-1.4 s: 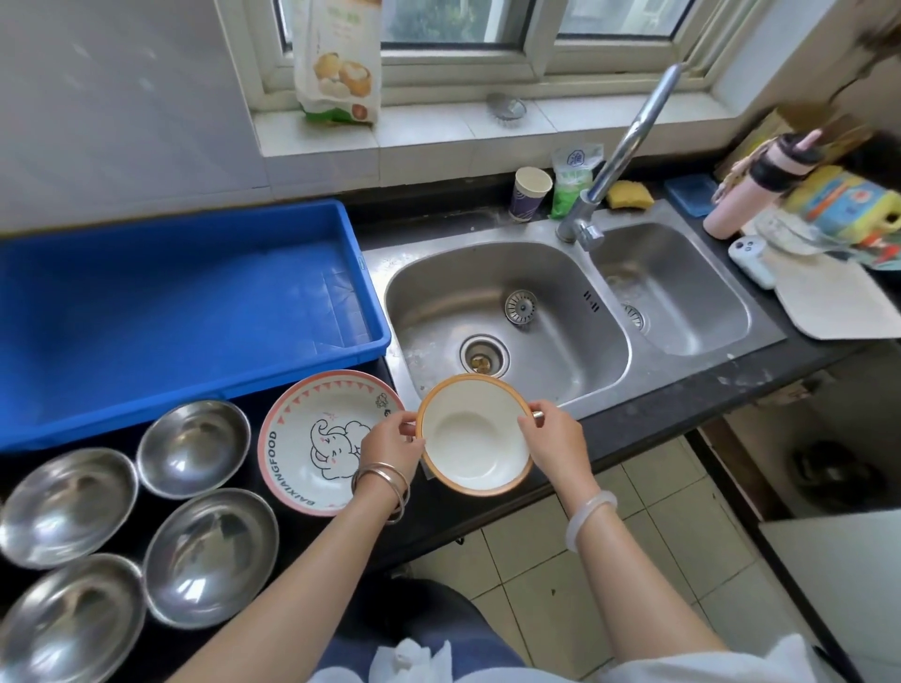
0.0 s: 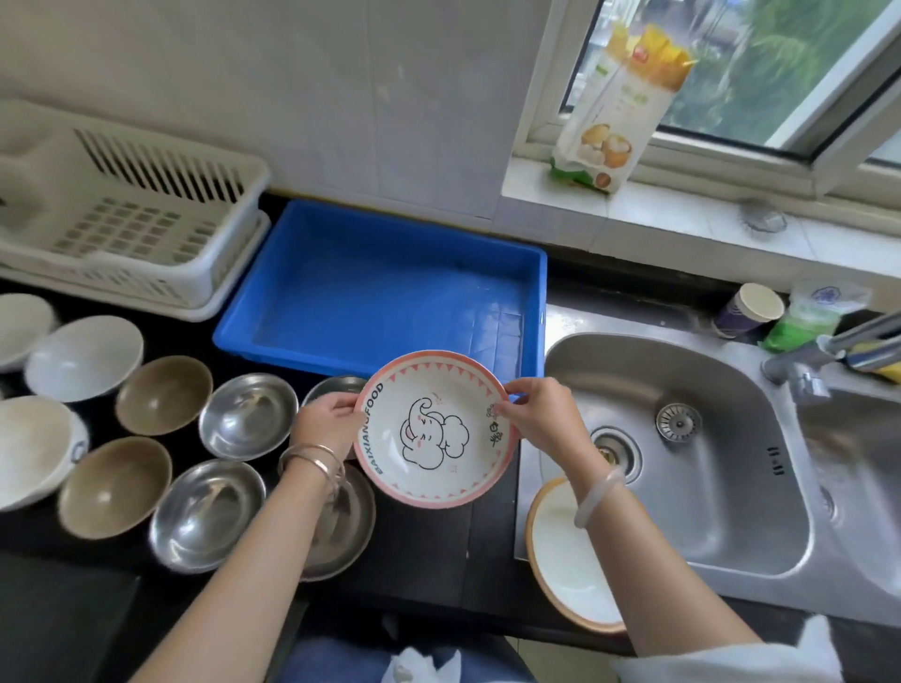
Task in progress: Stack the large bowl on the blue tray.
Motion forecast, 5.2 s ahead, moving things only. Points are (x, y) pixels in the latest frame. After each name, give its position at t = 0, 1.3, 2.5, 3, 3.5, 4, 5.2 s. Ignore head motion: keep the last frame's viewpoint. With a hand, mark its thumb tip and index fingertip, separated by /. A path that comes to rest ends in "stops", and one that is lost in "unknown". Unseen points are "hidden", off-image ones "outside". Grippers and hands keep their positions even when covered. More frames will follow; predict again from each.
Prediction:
pink-rimmed elephant bowl: (436, 430) (327, 287) (320, 248) (320, 279) stops
orange-rimmed large bowl: (577, 560) (577, 560) (577, 560) (577, 560) (592, 545) (550, 465) (324, 241)
left hand: (364, 415)/(366, 399) (292, 316)/(294, 295) (299, 289)/(293, 281) (443, 384)/(444, 376) (542, 529)/(546, 493) (496, 437)/(496, 427) (282, 249)/(289, 237)
right hand: (499, 406)/(493, 396) (377, 302)/(371, 297) (368, 272)/(355, 276) (492, 380)/(479, 369) (641, 543)/(637, 520) (607, 478)/(606, 460) (379, 249)/(371, 249)

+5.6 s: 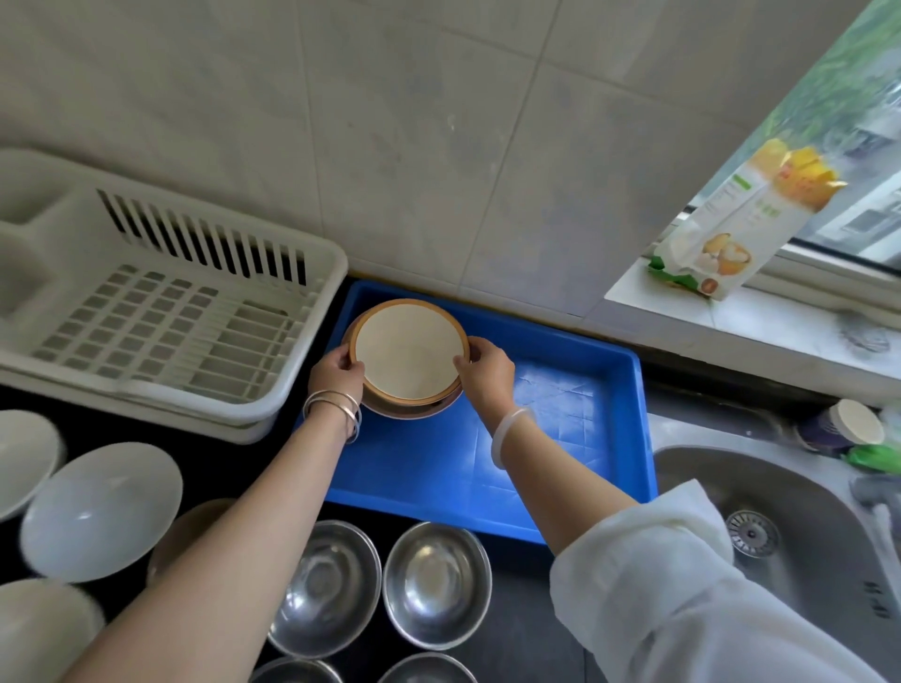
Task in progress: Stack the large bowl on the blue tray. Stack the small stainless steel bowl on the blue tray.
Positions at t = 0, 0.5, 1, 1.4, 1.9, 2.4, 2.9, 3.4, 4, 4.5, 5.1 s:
small stainless steel bowl: (436, 586) (436, 586) (436, 586) (454, 594) (515, 618) (485, 673) (483, 664) (522, 591) (530, 431) (519, 405) (512, 368)
small stainless steel bowl: (427, 669) (427, 669) (427, 669) outside outside outside outside (511, 653) (521, 473) (512, 445) (506, 405)
left hand: (356, 363)/(360, 344) (358, 431)/(355, 407) (398, 659)/(402, 628) (384, 670)/(405, 658) (434, 645)/(431, 634) (426, 642)/(433, 632) (425, 642)/(436, 625) (464, 553)/(471, 555) (491, 431)/(487, 409) (485, 407)/(484, 402) (483, 383)/(481, 380)
right hand: (463, 358)/(456, 348) (479, 390)/(476, 378) (490, 574)/(493, 553) (505, 593)/(489, 593) (567, 613)/(551, 612) (535, 654)/(533, 657) (527, 645)/(534, 623) (573, 573)/(565, 563) (572, 438)/(560, 422) (561, 416)/(553, 399) (547, 387)/(544, 377)

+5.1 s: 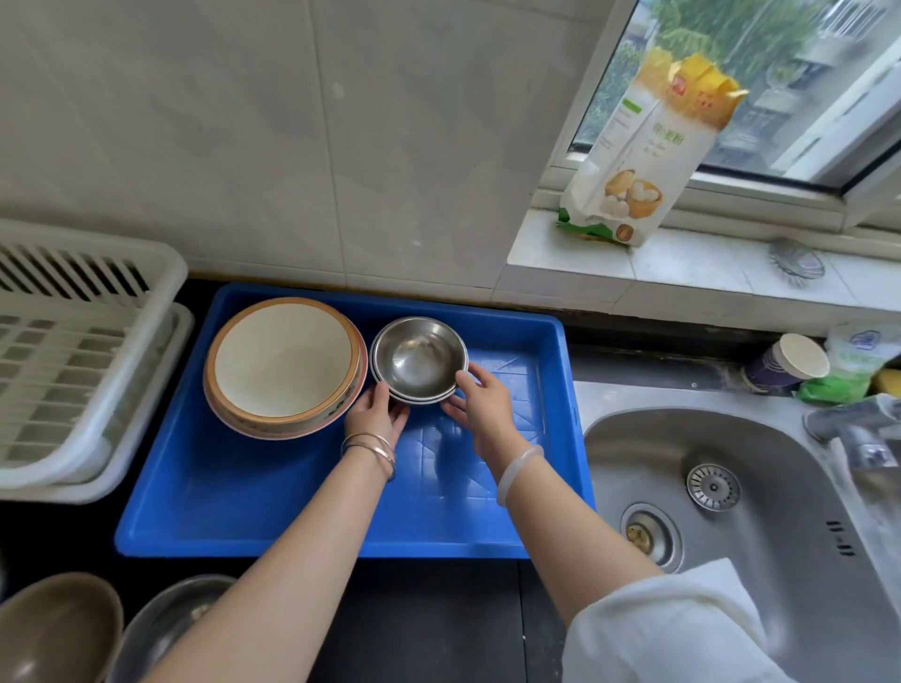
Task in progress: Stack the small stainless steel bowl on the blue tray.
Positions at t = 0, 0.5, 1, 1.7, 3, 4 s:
small stainless steel bowl: (418, 358) (416, 357) (418, 387) stops
small stainless steel bowl: (169, 622) (169, 622) (169, 622) (204, 638) outside (392, 408)
small stainless steel bowl: outside outside outside outside outside (403, 458)
left hand: (384, 381)/(388, 377) (382, 387)/(385, 383) (344, 502)/(346, 491) outside outside (341, 440)/(341, 410)
right hand: (458, 373)/(458, 362) (464, 377)/(448, 375) (430, 486)/(407, 497) (251, 651)/(248, 620) (332, 657)/(338, 653) (447, 395)/(440, 391)

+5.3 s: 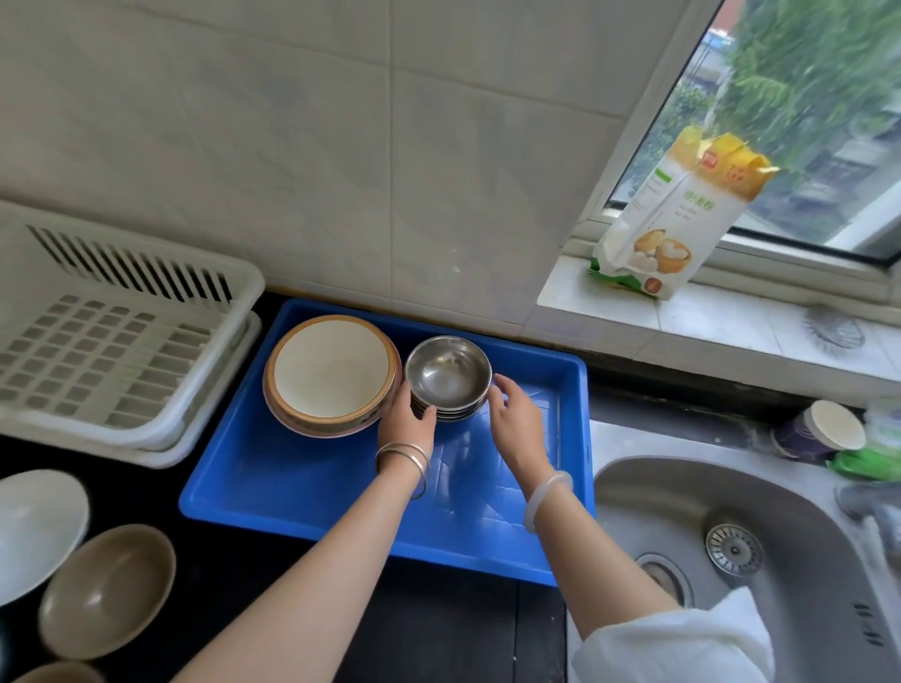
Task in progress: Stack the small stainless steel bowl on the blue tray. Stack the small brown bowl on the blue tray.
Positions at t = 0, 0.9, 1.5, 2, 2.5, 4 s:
small brown bowl: (107, 590) (107, 590) (100, 602) outside outside (527, 406)
small brown bowl: (59, 673) outside (148, 668) outside (256, 674) (516, 439)
left hand: (431, 402)/(410, 371) outside outside outside outside (500, 434)/(510, 420)
right hand: (492, 385)/(488, 378) (206, 580)/(212, 565) (168, 587)/(163, 565) (186, 673)/(185, 634) (230, 645)/(229, 612) (536, 438)/(536, 420)

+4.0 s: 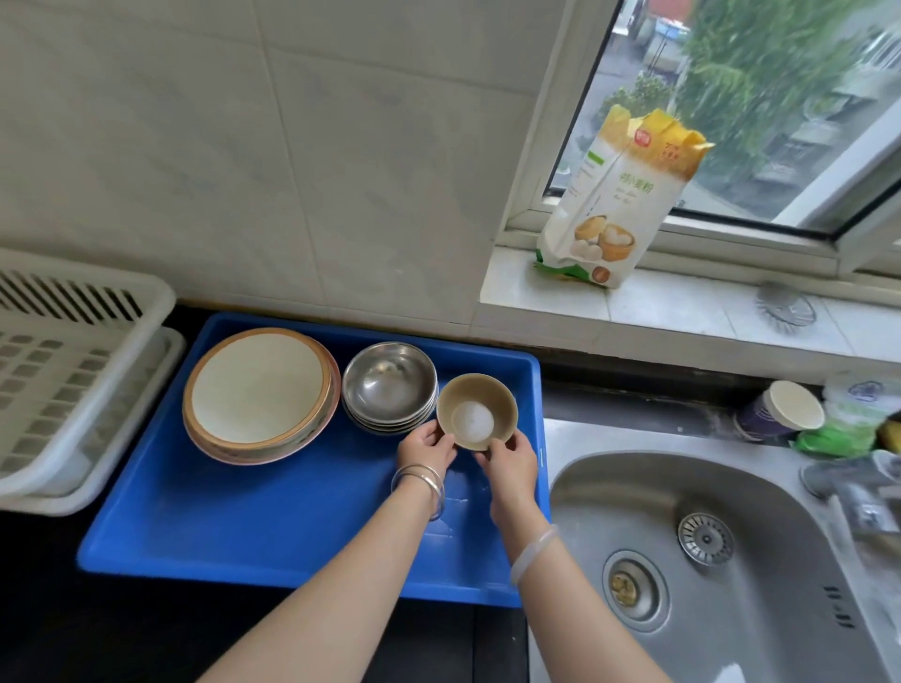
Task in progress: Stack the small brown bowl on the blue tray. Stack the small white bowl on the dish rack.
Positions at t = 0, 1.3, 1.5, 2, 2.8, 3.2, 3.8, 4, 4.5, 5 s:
small brown bowl: (477, 411) (484, 394) (484, 394) (484, 394) (484, 394) (484, 394) (484, 394) (484, 394) hidden hidden
left hand: (451, 443)/(458, 428) (125, 605)/(140, 571) outside outside outside outside outside outside outside outside
right hand: (489, 444)/(490, 425) (245, 553)/(227, 548) (63, 602)/(75, 588) outside outside outside outside outside outside outside

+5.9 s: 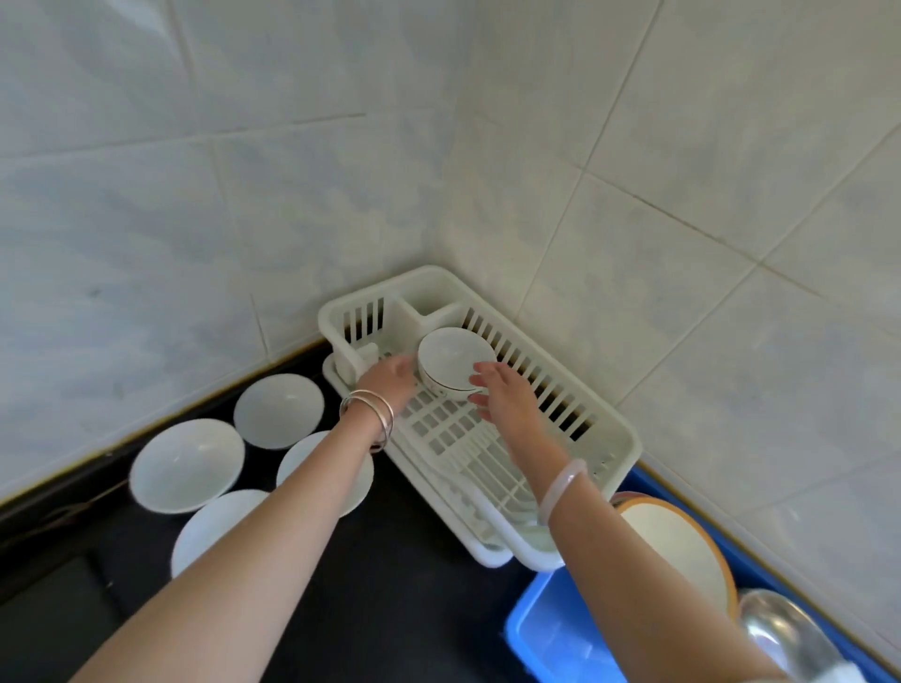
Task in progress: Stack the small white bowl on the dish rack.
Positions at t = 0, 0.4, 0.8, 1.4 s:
small white bowl: (324, 473) (324, 473) (324, 477) (239, 505)
small white bowl: (215, 528) (215, 528) (237, 546) (238, 565)
left hand: (413, 364)/(416, 354) (271, 518)/(270, 485) (200, 594)/(171, 547) (186, 583)/(181, 549)
right hand: (483, 366)/(472, 365) (386, 476)/(383, 474) (351, 502)/(359, 491) (297, 506)/(288, 509)

